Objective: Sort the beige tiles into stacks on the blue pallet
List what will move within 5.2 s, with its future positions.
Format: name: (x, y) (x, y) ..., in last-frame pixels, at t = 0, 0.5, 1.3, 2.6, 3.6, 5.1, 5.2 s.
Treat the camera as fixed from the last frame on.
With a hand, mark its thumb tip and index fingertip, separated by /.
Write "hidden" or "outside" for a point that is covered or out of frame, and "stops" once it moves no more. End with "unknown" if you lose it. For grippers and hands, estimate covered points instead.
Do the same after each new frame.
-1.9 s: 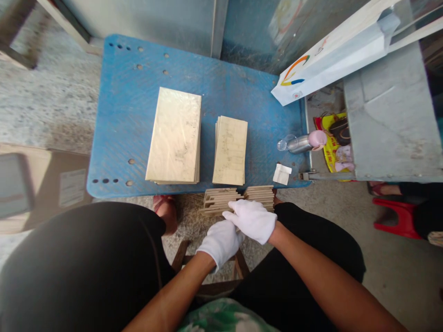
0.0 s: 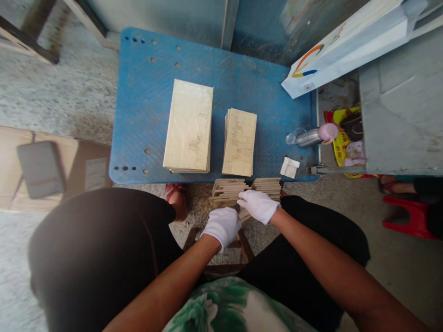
beige tile with dark smudges: hidden hidden hidden hidden (230, 208) (231, 226) (228, 225)
left hand: (240, 221)/(231, 217) (243, 221)/(234, 218) (240, 217)/(233, 214) (246, 219)/(239, 211) unknown
right hand: (238, 201)/(241, 203) (238, 203)/(242, 204) (236, 202)/(241, 204) (234, 200)/(242, 204) (238, 210)/(242, 210) (232, 240)/(261, 186) (227, 250)/(259, 191)

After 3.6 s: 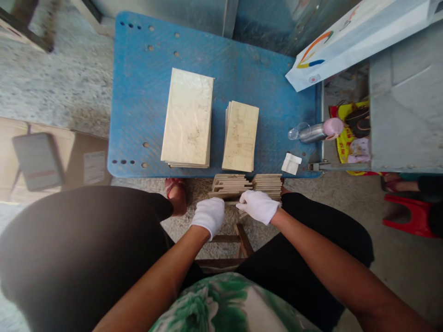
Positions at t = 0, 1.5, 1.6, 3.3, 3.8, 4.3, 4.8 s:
beige tile with dark smudges: (230, 204) (230, 220) (226, 219) hidden hidden (242, 137) (242, 137)
right hand: (238, 206)/(242, 206) (231, 236)/(261, 182) (225, 245)/(259, 188) unknown

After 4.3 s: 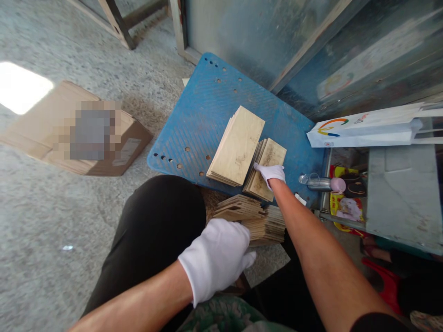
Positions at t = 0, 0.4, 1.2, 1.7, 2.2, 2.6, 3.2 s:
beige rectangular tile: hidden hidden hidden (250, 234) (248, 233) (244, 230) (238, 225)
left hand: (252, 253)/(239, 247) (252, 251)/(239, 245) (253, 248)/(237, 237) (247, 241)/(234, 230) (240, 241)/(236, 234) (242, 239)/(234, 227) unknown
right hand: (253, 165)/(283, 167) (255, 163)/(281, 167) (276, 188)/(273, 191) (251, 236)/(243, 233) (240, 260)/(233, 254) (238, 237)/(236, 252) (235, 246)/(243, 233)

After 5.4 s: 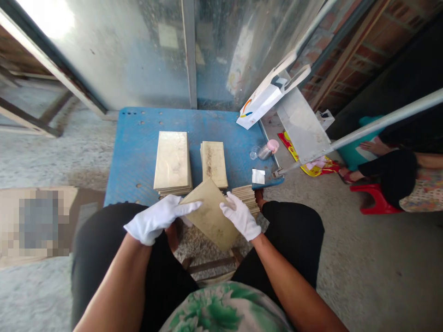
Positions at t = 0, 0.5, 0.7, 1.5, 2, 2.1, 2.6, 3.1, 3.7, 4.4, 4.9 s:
beige rectangular tile: (211, 213) (206, 204) (207, 203) (224, 169) (214, 165) stops
right hand: (220, 207)/(227, 193) (199, 241)/(223, 194) (200, 234)/(221, 195) (208, 171)/(234, 162) (199, 166)/(226, 157) (199, 166)/(226, 157) (203, 160)/(225, 156) (230, 188)/(231, 188) (226, 209)/(227, 202) stops

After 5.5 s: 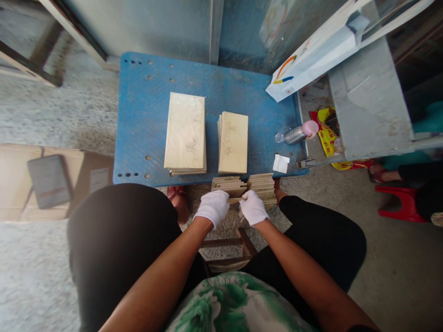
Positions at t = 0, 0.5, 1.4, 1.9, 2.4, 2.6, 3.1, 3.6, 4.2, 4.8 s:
beige rectangular tile: (233, 200) (231, 201) (232, 195) (231, 196) (228, 197) (228, 197) (228, 198) (230, 197) (231, 195) (233, 191)
right hand: (242, 201)/(243, 198) (235, 203)/(236, 200) (224, 210)/(231, 195) (219, 216)/(231, 195) (217, 221)/(233, 195) (217, 219)/(233, 196) (217, 218)/(233, 196) (218, 218)/(231, 195) (218, 214)/(232, 193) (215, 212)/(231, 190)

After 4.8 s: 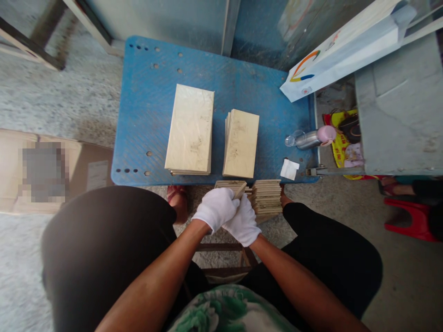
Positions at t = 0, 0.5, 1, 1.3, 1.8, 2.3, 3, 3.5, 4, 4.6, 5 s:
beige rectangular tile: (237, 196) (241, 196) (236, 198) (236, 195) (250, 161) (243, 135) (242, 142) stops
left hand: (237, 200)/(231, 204) (239, 199)/(232, 204) (237, 196)/(231, 203) (240, 190)/(233, 200) (229, 167)/(231, 164) (239, 186)/(242, 191) (241, 189)/(242, 191) (243, 190)/(245, 193) (244, 190)/(245, 194) stops
right hand: (217, 217)/(235, 195) (224, 211)/(248, 189) (220, 218)/(250, 183) (219, 213)/(250, 180) (233, 160)/(262, 145) (223, 131)/(260, 124) (221, 137)/(259, 124) (220, 136)/(245, 132) (221, 133)/(245, 135) (221, 134)/(247, 136) (223, 136)/(247, 134)

